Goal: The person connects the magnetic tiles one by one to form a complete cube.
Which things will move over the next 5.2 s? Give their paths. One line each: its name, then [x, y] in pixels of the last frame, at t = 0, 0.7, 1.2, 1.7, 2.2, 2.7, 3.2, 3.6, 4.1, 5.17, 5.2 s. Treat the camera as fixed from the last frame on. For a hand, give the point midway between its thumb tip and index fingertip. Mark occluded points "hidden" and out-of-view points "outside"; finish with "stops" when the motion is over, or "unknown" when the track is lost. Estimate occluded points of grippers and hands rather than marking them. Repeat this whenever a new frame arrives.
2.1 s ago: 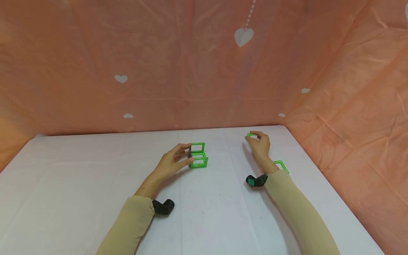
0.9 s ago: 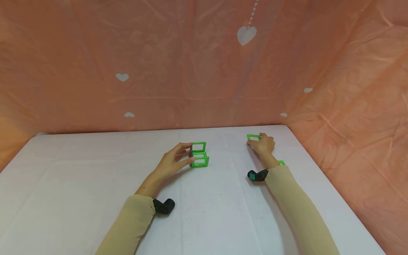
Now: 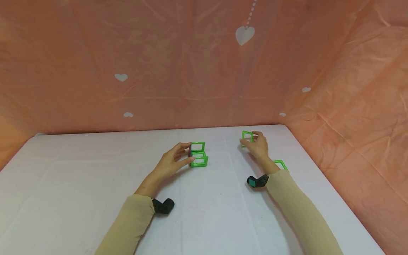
green square magnetic tile: [247, 138] [241, 135] [234, 136] [227, 141] [222, 143] [217, 146] [213, 149] [210, 152] [208, 154] stops
right hand: [245, 136] [238, 134] [231, 136] [224, 139] [220, 143] [214, 145] [211, 148] [208, 150] [205, 152] [208, 151] [209, 151]

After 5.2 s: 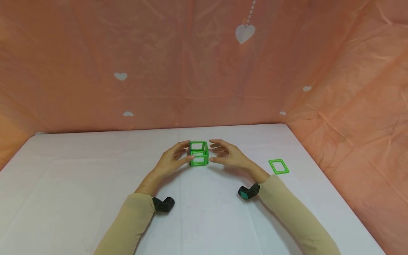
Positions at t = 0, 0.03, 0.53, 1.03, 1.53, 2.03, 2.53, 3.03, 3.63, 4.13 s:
green square magnetic tile: [279, 166] [279, 166] [279, 166] [279, 166] [279, 166] [279, 166] [277, 168] [266, 164] [252, 156] [233, 149]
right hand: [208, 151] [209, 151] [223, 154] [239, 155] [254, 158] [264, 164] [268, 168] [258, 165] [244, 156] [223, 149]

